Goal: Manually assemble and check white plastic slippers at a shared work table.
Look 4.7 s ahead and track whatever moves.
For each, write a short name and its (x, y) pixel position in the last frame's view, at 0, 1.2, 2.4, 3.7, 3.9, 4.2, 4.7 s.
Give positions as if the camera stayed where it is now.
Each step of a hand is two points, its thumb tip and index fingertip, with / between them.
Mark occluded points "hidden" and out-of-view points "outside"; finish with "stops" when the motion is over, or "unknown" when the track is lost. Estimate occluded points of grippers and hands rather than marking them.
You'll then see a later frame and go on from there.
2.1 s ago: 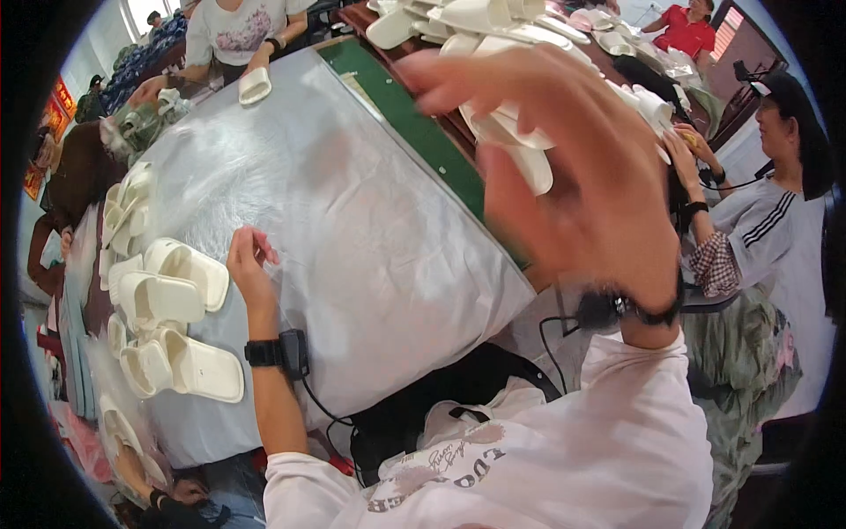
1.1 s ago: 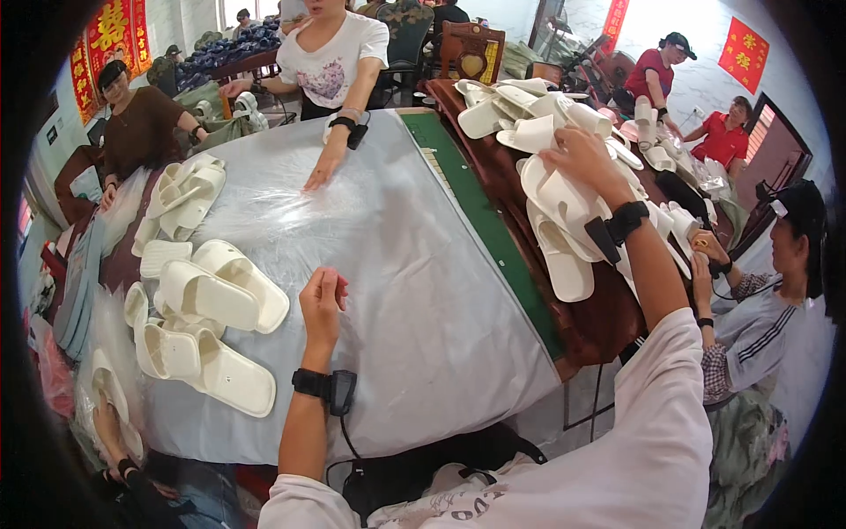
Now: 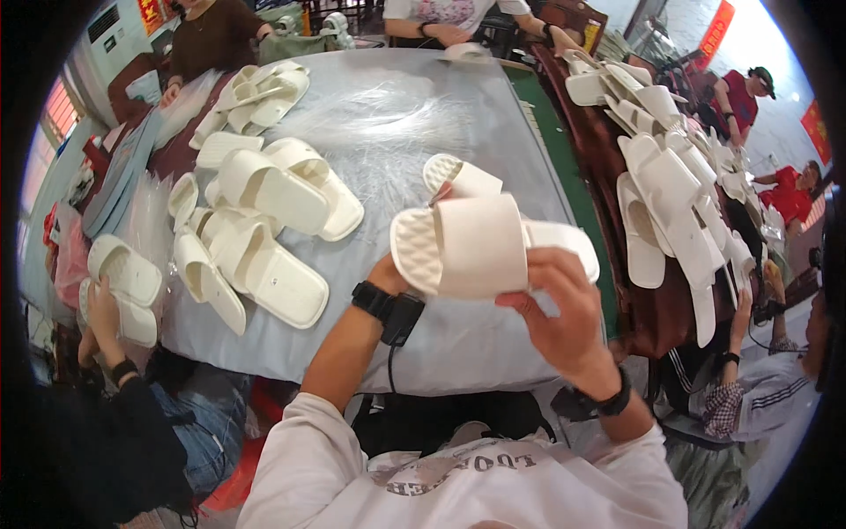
white slide slipper: (492, 247) (496, 290) (502, 294) stops
white slide slipper: (473, 185) (525, 239) (525, 239) (525, 239) (525, 239) (525, 239) (518, 237)
thin clear plastic tie: hidden (402, 206) (592, 238) (614, 298) (474, 257) (518, 235) (496, 228)
left hand: (441, 185)/(488, 198) (402, 178)/(399, 184) (413, 181)/(416, 197) (480, 234)/(489, 237) (480, 237)/(484, 235) (484, 233)/(485, 224) (491, 242)/(493, 227)
right hand: (511, 295)/(523, 273) (459, 291)/(481, 291) (670, 291)/(657, 290) (782, 304)/(779, 284) (685, 264)/(680, 245) (561, 244)/(559, 237) (529, 234)/(538, 218)

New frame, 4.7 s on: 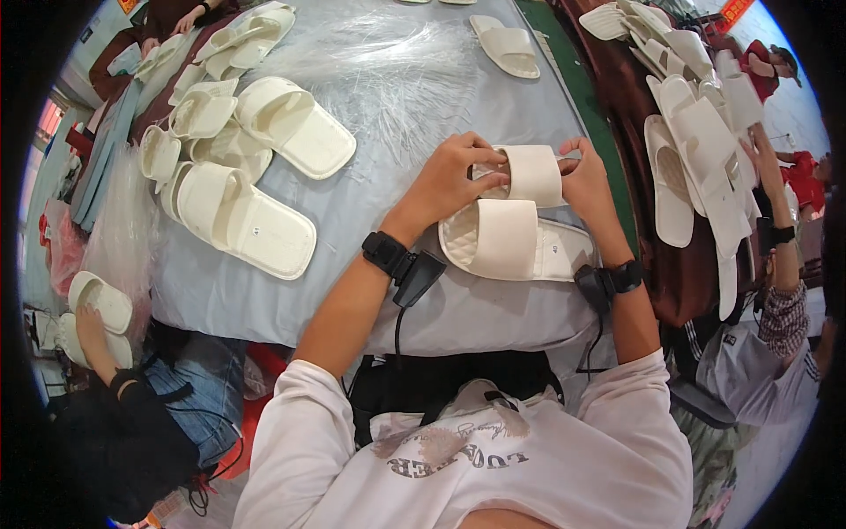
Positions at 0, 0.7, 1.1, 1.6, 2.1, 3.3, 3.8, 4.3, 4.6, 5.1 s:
thin clear plastic tie: (509, 164) (553, 156) (598, 184) (608, 205) (566, 235) (474, 187) (481, 158) (479, 155) (484, 145) (488, 154)
left hand: (504, 180)/(506, 163) (476, 142)/(470, 140) (460, 124)/(461, 133) (467, 135)/(465, 136) (466, 215)/(473, 203) (463, 187)/(459, 180) (452, 141)/(456, 135) (459, 143)/(459, 138) (465, 143)/(475, 127) (473, 154)/(486, 139)
right hand: (546, 173)/(557, 156) (565, 175)/(565, 156) (632, 208)/(615, 201) (650, 218)/(638, 214) (606, 257)/(608, 256) (493, 200)/(496, 179) (488, 173)/(478, 157) (490, 169)/(486, 165) stops

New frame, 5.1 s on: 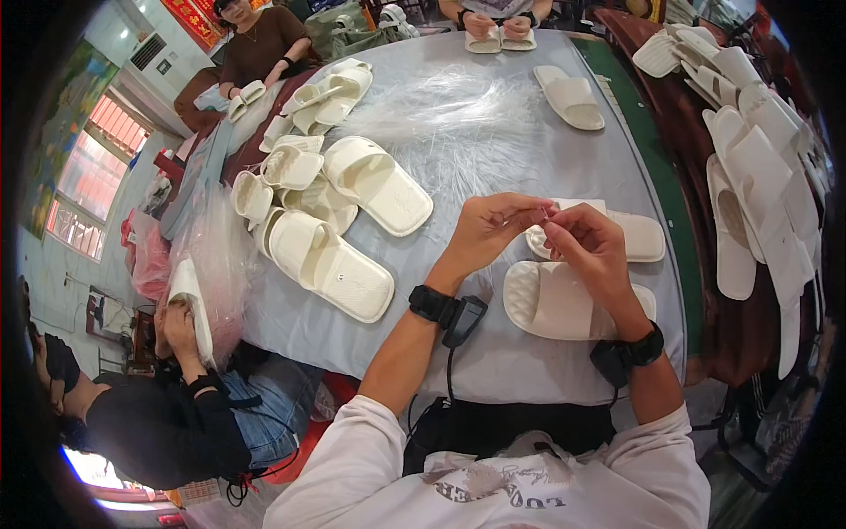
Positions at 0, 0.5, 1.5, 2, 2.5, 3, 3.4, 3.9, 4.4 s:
left hand: (535, 216)/(547, 201) (535, 220)/(548, 209) (540, 233)/(548, 220) (540, 225)/(545, 213) (546, 218)/(552, 214) (546, 220)/(549, 215) (545, 226)/(553, 216) (552, 225)/(557, 219) (531, 208)/(540, 204)
right hand: (553, 231)/(550, 226) (551, 234)/(549, 231) (557, 238)/(555, 237) (558, 232)/(558, 234) (558, 231)/(557, 232) (556, 225)/(557, 234) (557, 226)/(558, 229) (558, 228)/(564, 235) (606, 247)/(637, 178)

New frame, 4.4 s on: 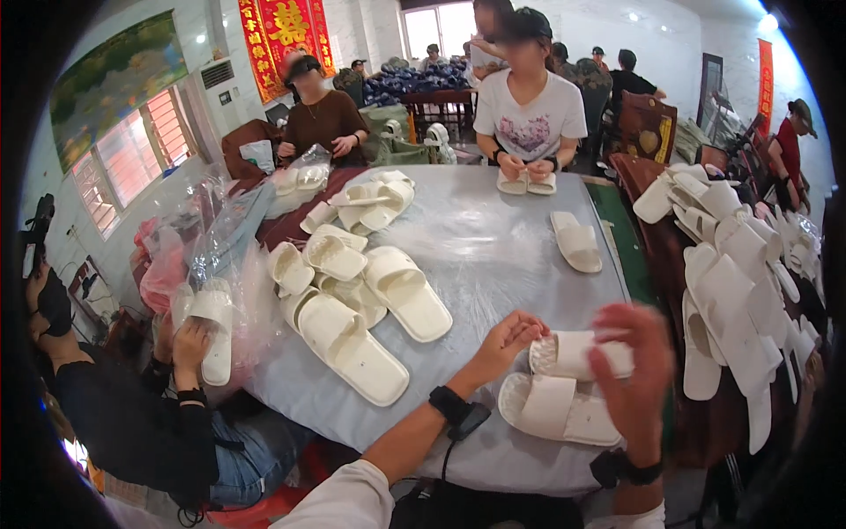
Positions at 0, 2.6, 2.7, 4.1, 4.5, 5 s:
white slide slipper: (559, 409) (552, 401) (547, 403) (368, 340) stops
white slide slipper: (580, 354) (580, 351) (574, 353) (377, 277) stops
right hand: (587, 356)/(616, 309) (562, 385)/(580, 350) (559, 387)/(573, 355) (706, 272)/(711, 254) (730, 296)/(754, 269) (725, 316)/(737, 301)

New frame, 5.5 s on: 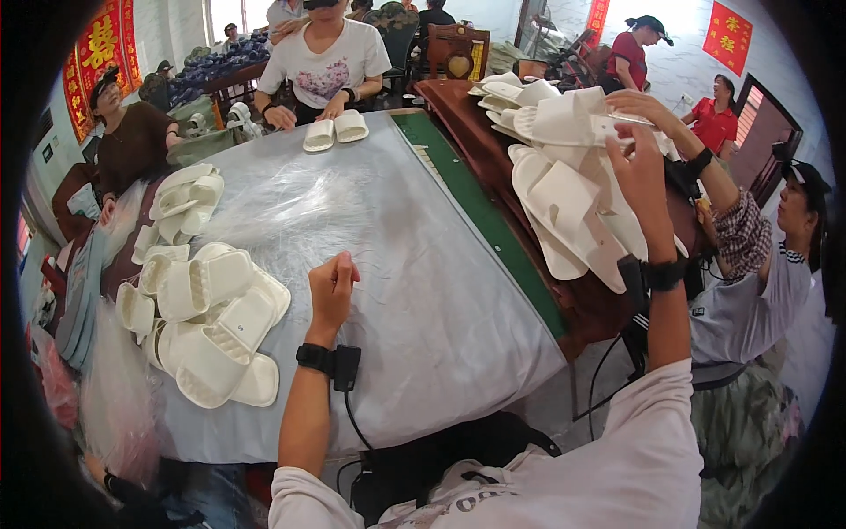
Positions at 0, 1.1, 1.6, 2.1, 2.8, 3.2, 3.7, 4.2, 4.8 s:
white slide slipper: (575, 123) (533, 148) (515, 175) (465, 187) (428, 338) stops
white slide slipper: hidden (513, 107) (487, 137) (438, 169) (423, 243) (430, 248) (443, 290) (431, 277) (431, 277)
thin clear plastic tie: hidden hidden hidden hidden hidden hidden (361, 303) (362, 283) (344, 266)
left hand: (345, 252)/(353, 281) (351, 256)/(356, 280) (355, 254)/(359, 281) (358, 255)/(365, 279) (394, 279)/(390, 273) (343, 253)/(340, 251) (357, 307)/(357, 295) (359, 295)/(359, 283) (352, 273)/(350, 265)
right hand: (609, 140)/(619, 130) (536, 138)/(533, 119) (505, 153)/(524, 147) (460, 153)/(490, 156) (468, 286)/(468, 270) (444, 261)/(444, 235) (484, 309)/(464, 273) (382, 300)/(373, 285) (653, 218)/(648, 224)

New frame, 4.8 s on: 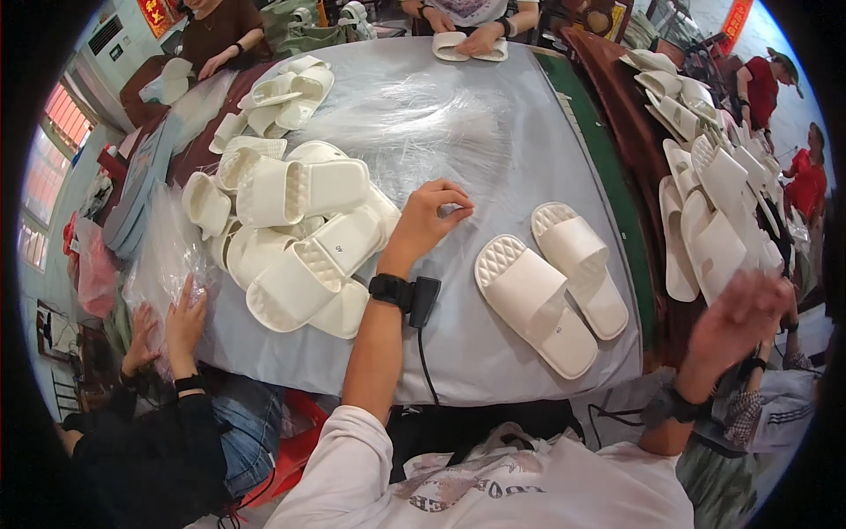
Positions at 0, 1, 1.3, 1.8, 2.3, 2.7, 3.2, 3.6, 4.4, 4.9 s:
thin clear plastic tie: (482, 212) (546, 237) (546, 233) (536, 219) (575, 284) (581, 306) (569, 319) (494, 312) (513, 299) (484, 271)
left hand: (474, 212)/(474, 203) (551, 248)/(557, 240) (554, 242)/(557, 239) (541, 222)/(539, 226) (496, 225)/(495, 228) (499, 269)/(492, 272) (464, 294)/(460, 296) (455, 296)/(453, 300) (482, 287)/(479, 282) (477, 281)/(467, 273)
right hand: (774, 301)/(769, 302) (595, 260)/(601, 263) (595, 257)/(602, 259) (595, 272)/(602, 271) (628, 320)/(617, 311) (628, 327)/(623, 324) (590, 334)/(590, 328) (550, 321)/(548, 315) (560, 320)/(561, 312) (496, 269)/(490, 262)

